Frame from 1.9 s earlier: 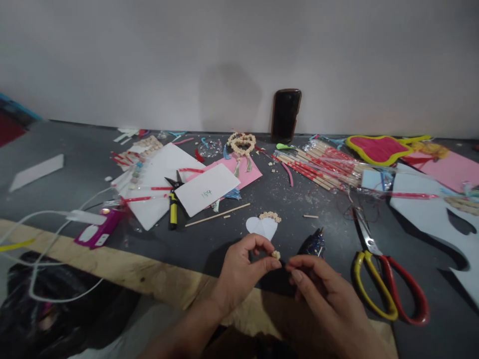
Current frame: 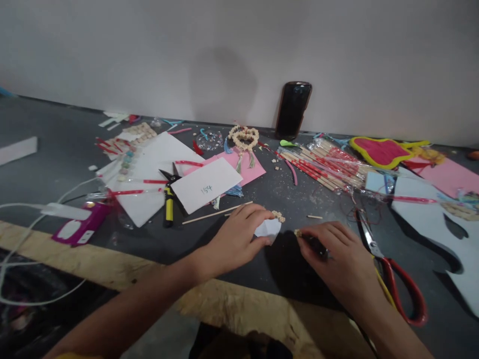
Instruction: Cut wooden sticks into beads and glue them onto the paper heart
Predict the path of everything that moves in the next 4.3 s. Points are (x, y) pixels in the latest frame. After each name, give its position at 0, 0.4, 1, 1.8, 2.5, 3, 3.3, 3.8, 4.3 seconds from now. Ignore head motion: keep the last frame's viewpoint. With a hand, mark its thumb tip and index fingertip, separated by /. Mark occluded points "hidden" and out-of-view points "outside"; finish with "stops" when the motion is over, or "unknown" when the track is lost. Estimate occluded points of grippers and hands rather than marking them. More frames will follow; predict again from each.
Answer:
small wooden bead cluster: (297, 232) (283, 220) stops
white paper heart: (267, 228) (274, 232) (271, 239) stops
right hand: (303, 240)/(300, 236) (290, 226)/(289, 226) (286, 225)/(286, 225) (286, 224)/(285, 225) (285, 224)/(285, 225) (285, 224)/(286, 225) (286, 223)/(285, 224) (284, 223)/(284, 217) (291, 233)/(281, 225)

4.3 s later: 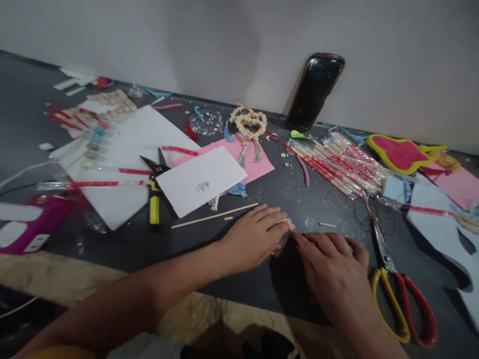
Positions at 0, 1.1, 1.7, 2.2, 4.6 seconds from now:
blue hot glue gun: hidden (324, 275) (324, 275) (447, 338) outside
white paper heart: (278, 246) (281, 243) (296, 249) (301, 266) (284, 253)
left hand: (282, 245)/(290, 225) (281, 245)/(290, 227) (288, 262)/(309, 252) (343, 342)/(348, 315) (287, 300)/(287, 262)
right hand: (305, 247)/(293, 235) (334, 261)/(324, 246) (331, 304)/(339, 281) outside (428, 342)/(425, 305)

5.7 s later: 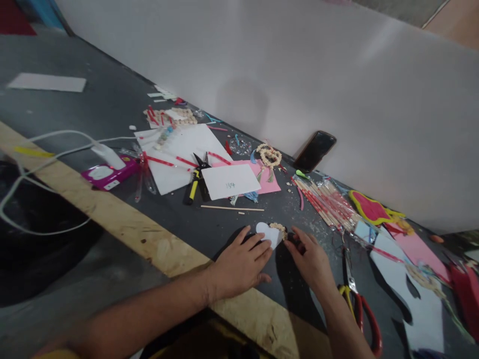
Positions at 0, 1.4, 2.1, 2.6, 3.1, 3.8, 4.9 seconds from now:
red and yellow scissors: (352, 294) (352, 294) (352, 294) (352, 294) (352, 294) (354, 303) outside
long wooden stick: (232, 208) (232, 208) (232, 208) (232, 208) (232, 208) (232, 208) (250, 207)
left hand: (273, 279)/(274, 252) (272, 278)/(274, 251) (271, 281)/(275, 253) (272, 277)/(281, 261) outside/(386, 349) (322, 217)/(312, 195) (250, 208)/(248, 209)
right hand: (289, 241)/(290, 228) (287, 244)/(292, 226) (293, 271)/(294, 252) (329, 312)/(314, 300) (331, 352)/(339, 315) (362, 324)/(358, 307) outside/(394, 338)

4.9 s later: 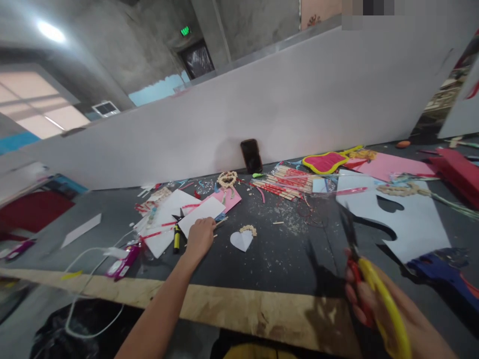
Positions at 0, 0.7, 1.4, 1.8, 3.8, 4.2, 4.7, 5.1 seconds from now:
red and yellow scissors: (361, 269) (310, 249) (331, 271) (331, 271) (311, 281) (290, 279) stops
long wooden stick: (216, 224) (232, 249) (219, 211) (234, 205) stops
short wooden stick piece: (278, 222) hidden hidden hidden (262, 260) (258, 262) stops
left hand: (213, 225)/(215, 227) (232, 246)/(239, 247) (234, 207)/(237, 207) (251, 204)/(255, 199) (258, 259)/(262, 258) (261, 258)/(263, 260) (259, 267)/(263, 268) (262, 262)/(264, 266)
right hand: (356, 278)/(345, 255) (302, 253)/(303, 236) (330, 279)/(333, 258) (333, 282)/(333, 257) (300, 300)/(304, 267) (287, 294)/(284, 264) (283, 298)/(279, 261) (284, 290)/(279, 264)

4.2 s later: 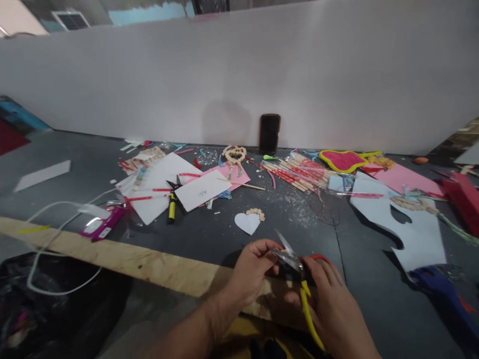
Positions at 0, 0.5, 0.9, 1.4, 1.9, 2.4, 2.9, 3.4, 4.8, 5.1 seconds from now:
red and yellow scissors: (304, 273) (303, 276) (304, 276) (305, 278) (312, 287) (312, 286) (307, 278) (308, 272) (334, 281) (333, 281)
short wooden stick piece: (275, 252) (272, 253) (272, 251) (272, 253) (273, 264) (275, 267) (273, 257) (274, 251) (280, 229) (280, 229)
tiny wooden stick piece: (217, 212) (217, 212) (217, 212) (217, 212) (217, 212) (217, 212) (217, 212) (217, 212) (220, 214) (253, 237)
left hand: (284, 251)/(282, 252) (279, 258)/(284, 260) (283, 254)/(283, 258) (280, 259)/(286, 263) (285, 272)/(293, 278) (280, 277)/(294, 284) (282, 264)/(285, 268) (277, 258)/(286, 260) (222, 216)/(224, 219) (255, 237)/(253, 237)
right hand: (298, 286)/(300, 258) (295, 289)/(296, 255) (298, 284)/(295, 257) (298, 289)/(298, 258) (305, 292)/(309, 261) (306, 295)/(314, 280) (302, 287)/(308, 271) (303, 286)/(310, 268) (329, 286)/(338, 279) (329, 288)/(335, 266)

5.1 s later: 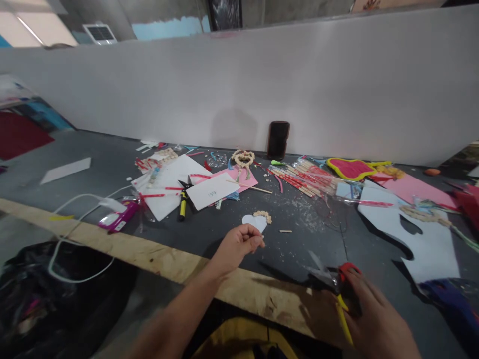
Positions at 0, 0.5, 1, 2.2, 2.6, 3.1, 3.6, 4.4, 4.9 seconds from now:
red and yellow scissors: (339, 287) (320, 284) (307, 279) (310, 284) (312, 284) (310, 283) (309, 287) (308, 284) (310, 289)
tiny wooden stick piece: (261, 237) (280, 248) (282, 252) (286, 251) (295, 252) (293, 256) (291, 262) (283, 260) (292, 263)
left hand: (263, 237)/(260, 238) (281, 248)/(278, 252) (291, 256)/(288, 259) (293, 255)/(292, 262) (293, 257)/(294, 257) (290, 259)/(294, 266) (293, 265)/(296, 272) (287, 262)/(292, 269) (291, 264)/(293, 271)
right hand: (335, 294)/(341, 272) (320, 292)/(317, 262) (302, 290)/(304, 260) (306, 291)/(301, 265) (304, 289)/(297, 264) (302, 296)/(301, 263) (301, 296)/(298, 268) (298, 301)/(298, 264) (304, 292)/(299, 272)

